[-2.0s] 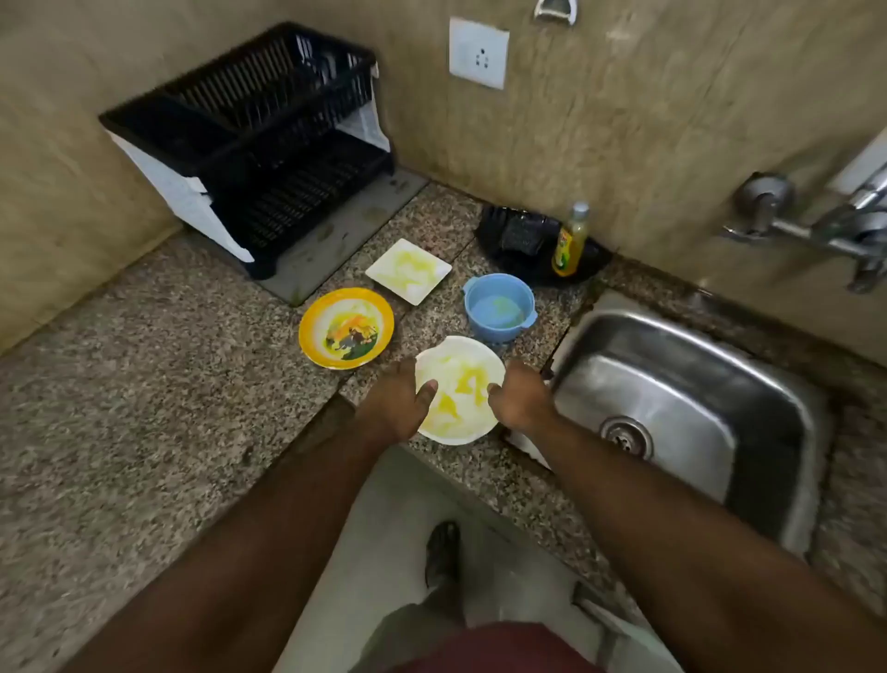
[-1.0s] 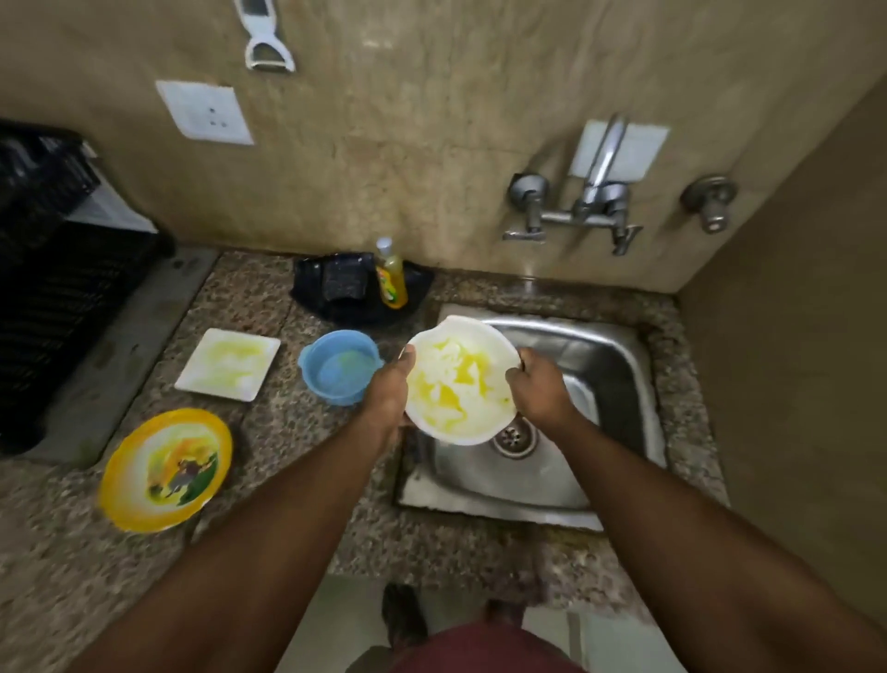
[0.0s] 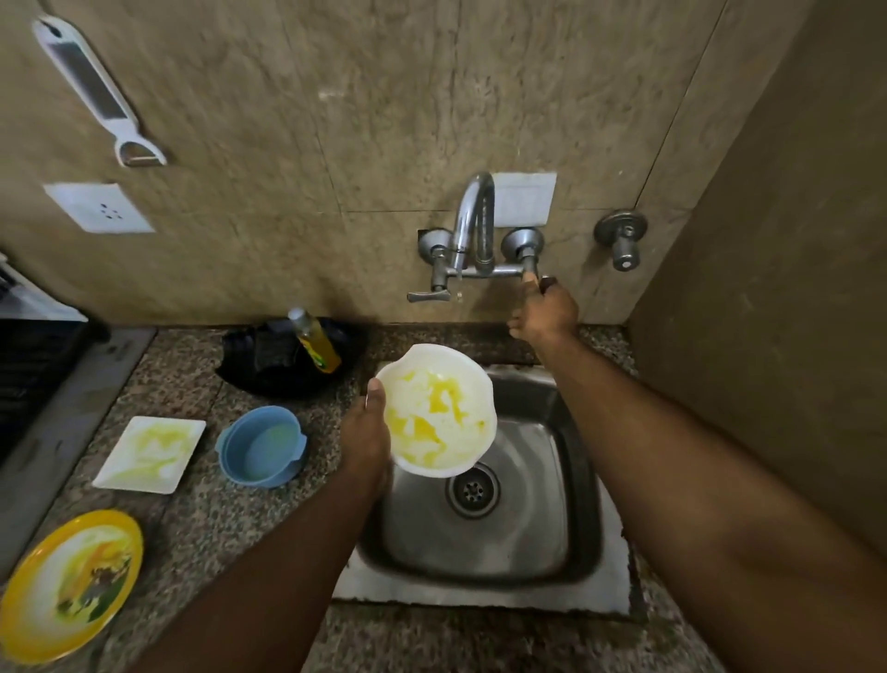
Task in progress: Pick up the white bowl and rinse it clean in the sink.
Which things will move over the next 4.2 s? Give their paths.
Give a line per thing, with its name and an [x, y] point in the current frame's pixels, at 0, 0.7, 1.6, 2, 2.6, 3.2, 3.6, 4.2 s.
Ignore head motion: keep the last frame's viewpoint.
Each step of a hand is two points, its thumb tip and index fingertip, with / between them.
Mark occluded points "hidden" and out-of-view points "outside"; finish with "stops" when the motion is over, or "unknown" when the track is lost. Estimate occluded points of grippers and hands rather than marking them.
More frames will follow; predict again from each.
white round bowl: [435, 411] [410, 383] [433, 365] [420, 388] [452, 377] [423, 363] [424, 363] [432, 373]
left hand: [375, 381]/[393, 393] [348, 341]/[360, 365] [386, 344]/[383, 352] [406, 333]/[389, 343] [437, 329]/[416, 320] [394, 316]/[386, 316] [389, 325]/[388, 321] [391, 346]/[393, 335]
right hand: [524, 280]/[520, 298] [439, 341]/[448, 355] [463, 316]/[462, 346] [435, 331]/[441, 360] [448, 321]/[474, 344] [446, 385]/[450, 358] [433, 400]/[456, 377] [441, 399]/[463, 363]

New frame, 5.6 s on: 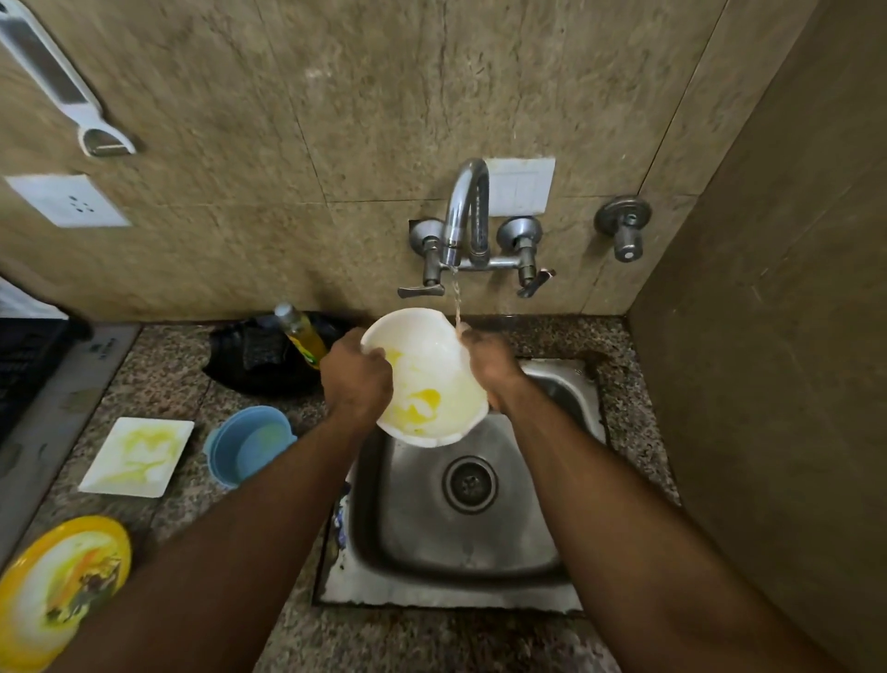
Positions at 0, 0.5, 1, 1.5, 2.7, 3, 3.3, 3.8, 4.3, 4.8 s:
white round bowl: [425, 377] [437, 374] [470, 377] [476, 373] [485, 385] [497, 381] [474, 381] [469, 378] [460, 377] [444, 384]
left hand: [376, 349]/[373, 340] [401, 356]/[392, 340] [452, 356]/[439, 343] [446, 383]/[436, 389] [489, 405]/[465, 360] [492, 437]/[501, 413] [478, 402]/[454, 366] [504, 403]/[507, 360] [479, 415]/[469, 379] [471, 384]/[447, 343]
right hand: [461, 324]/[454, 349] [469, 393]/[470, 369] [501, 360]/[507, 351] [494, 378]/[505, 369] [513, 402]/[526, 349] [534, 390]/[542, 345] [506, 403]/[518, 350] [507, 393]/[511, 352] [499, 391]/[502, 349] [471, 395]/[477, 359]

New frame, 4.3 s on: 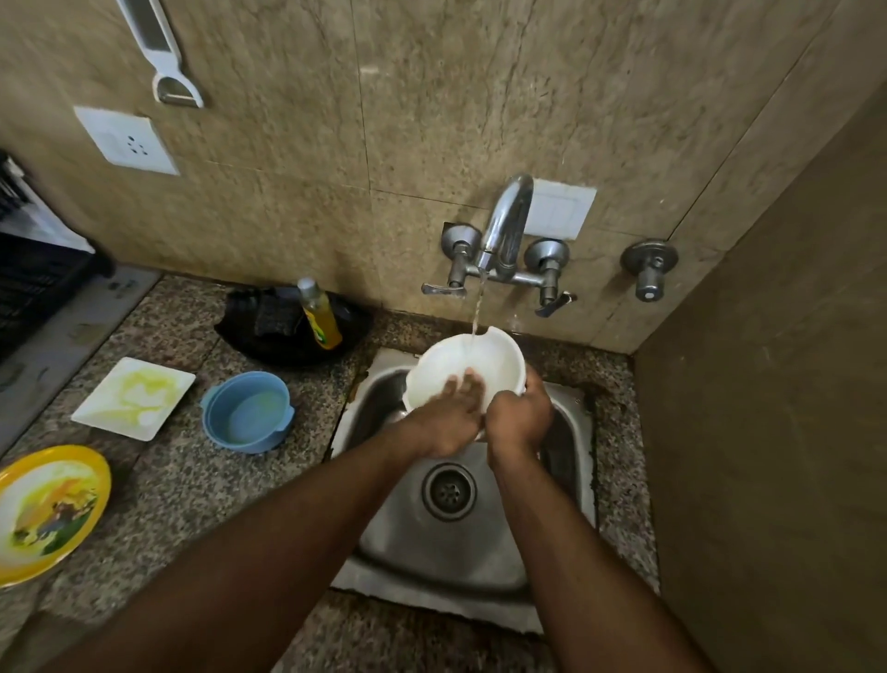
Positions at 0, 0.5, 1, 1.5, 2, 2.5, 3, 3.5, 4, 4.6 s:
white round bowl: [466, 380] [449, 384] [458, 373] [458, 391] [470, 368] [472, 375] [465, 382] [437, 367] [433, 409] [443, 428]
left hand: [476, 421]/[473, 385] [475, 390]/[459, 346] [480, 420]/[490, 409] [468, 399]/[449, 356] [422, 378]/[406, 337] [463, 374]/[429, 364] [430, 357]/[428, 367] [397, 341]/[397, 349] [402, 399]/[396, 374] [413, 412]/[404, 400]
right hand: [502, 401]/[512, 361] [474, 400]/[485, 366] [499, 384]/[502, 354] [493, 403]/[502, 368] [502, 386]/[518, 350] [503, 399]/[519, 362] [470, 402]/[489, 366] [402, 415]/[408, 378] [443, 425]/[453, 385] [436, 439]/[457, 404]

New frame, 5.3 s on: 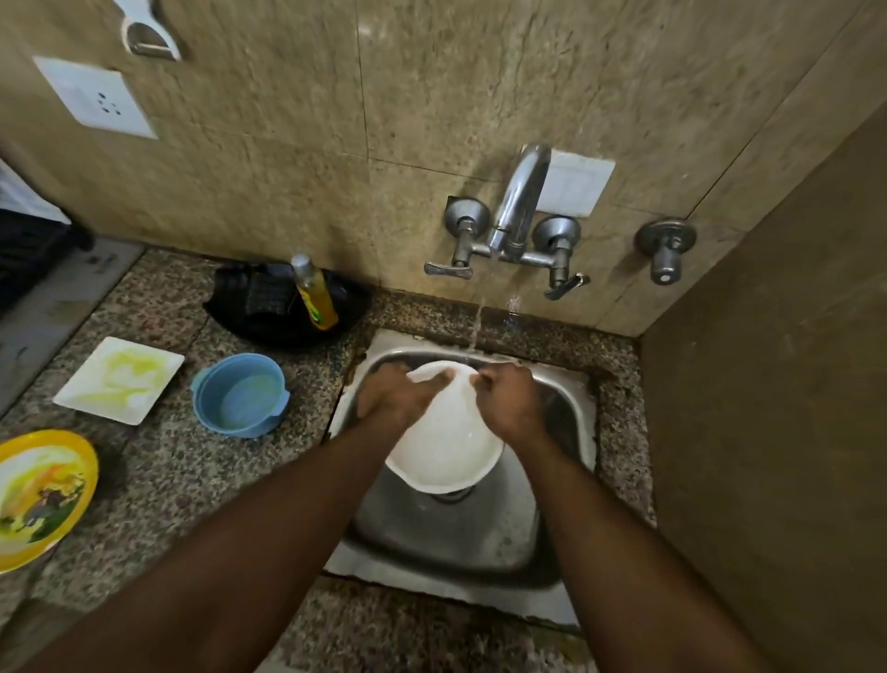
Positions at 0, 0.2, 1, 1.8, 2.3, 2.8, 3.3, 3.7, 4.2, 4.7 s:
white round bowl: [445, 430] [450, 414] [476, 398] [508, 391] [526, 389] [490, 360] [446, 373] [429, 361] [435, 355] [442, 360]
left hand: [456, 361]/[417, 376] [496, 341]/[436, 350] [475, 316]/[448, 341] [463, 353]/[471, 351] [471, 356]/[483, 340] [464, 356]/[465, 317] [405, 340]/[407, 344] [386, 323]/[394, 337] [384, 315]/[401, 335] [399, 321]/[407, 337]
right hand: [476, 374]/[475, 385] [495, 365]/[491, 376] [525, 361]/[527, 373] [570, 375]/[568, 381] [584, 400]/[577, 403] [533, 393]/[522, 395] [453, 398]/[517, 364] [401, 395]/[418, 371] [401, 411]/[390, 382] [435, 390]/[463, 359]

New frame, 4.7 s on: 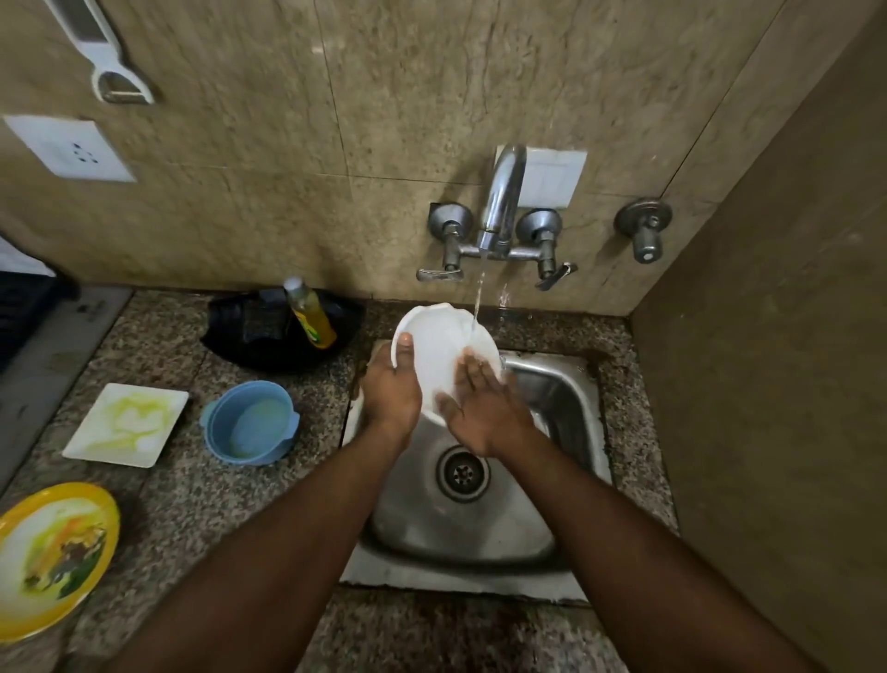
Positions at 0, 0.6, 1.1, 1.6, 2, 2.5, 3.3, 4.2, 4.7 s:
white round bowl: [445, 362] [444, 364] [468, 352] [472, 354] [467, 377] [458, 387] [458, 387] [455, 390] [446, 389]
left hand: [399, 330]/[407, 344] [400, 330]/[409, 337] [430, 364]/[429, 361] [414, 323]/[452, 358] [432, 331]/[450, 344] [450, 332]/[473, 345] [438, 321]/[460, 343] [441, 305]/[457, 331] [432, 295]/[440, 344]
right hand: [442, 393]/[465, 358] [498, 372]/[504, 369] [519, 346]/[513, 325] [529, 369]/[524, 329] [506, 426]/[498, 368] [469, 341]/[476, 321] [469, 317]/[462, 317] [453, 312]/[447, 309] [452, 312]/[436, 319]

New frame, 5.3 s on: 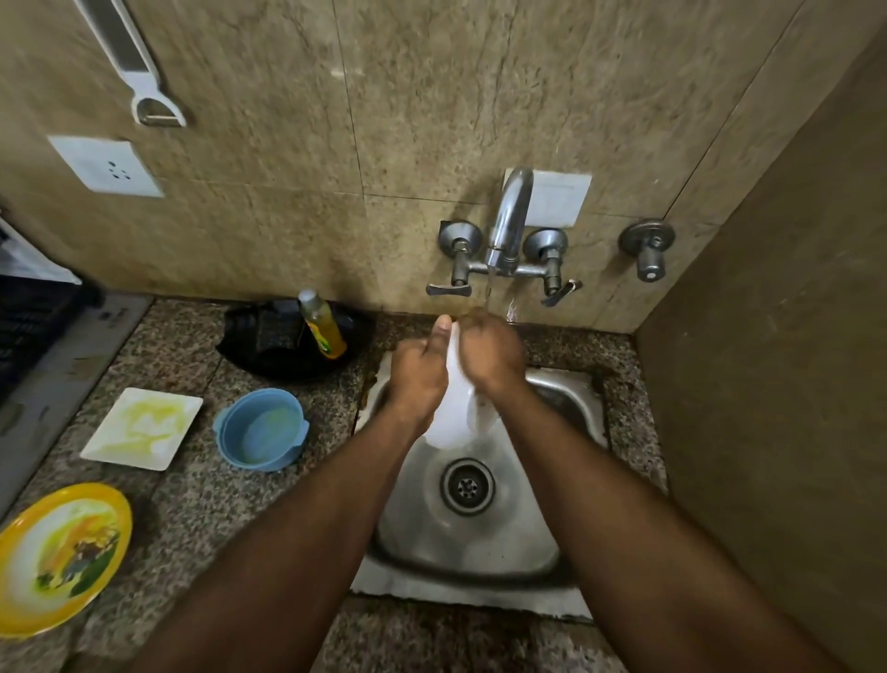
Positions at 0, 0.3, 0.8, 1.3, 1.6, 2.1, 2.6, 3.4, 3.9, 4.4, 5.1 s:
white round bowl: [455, 390] [461, 386] [463, 382] [460, 379] [457, 386] [453, 385] [461, 379] [469, 374] [460, 368] [457, 371] [471, 382]
left hand: [444, 317]/[457, 365] [444, 323]/[447, 375] [441, 322]/[447, 374] [436, 305]/[451, 339] [422, 310]/[441, 356] [417, 311]/[440, 350] [413, 319]/[434, 349] [444, 292]/[448, 333] [408, 304]/[419, 343] [403, 316]/[419, 352] [423, 307]/[428, 353]
right hand: [473, 318]/[466, 328] [480, 326]/[472, 333] [473, 309]/[469, 336] [454, 309]/[468, 323] [449, 308]/[462, 318] [434, 327]/[463, 323] [467, 299]/[474, 331] [453, 298]/[472, 313] [451, 320]/[459, 294] [446, 331]/[461, 301] [471, 299]/[482, 327]

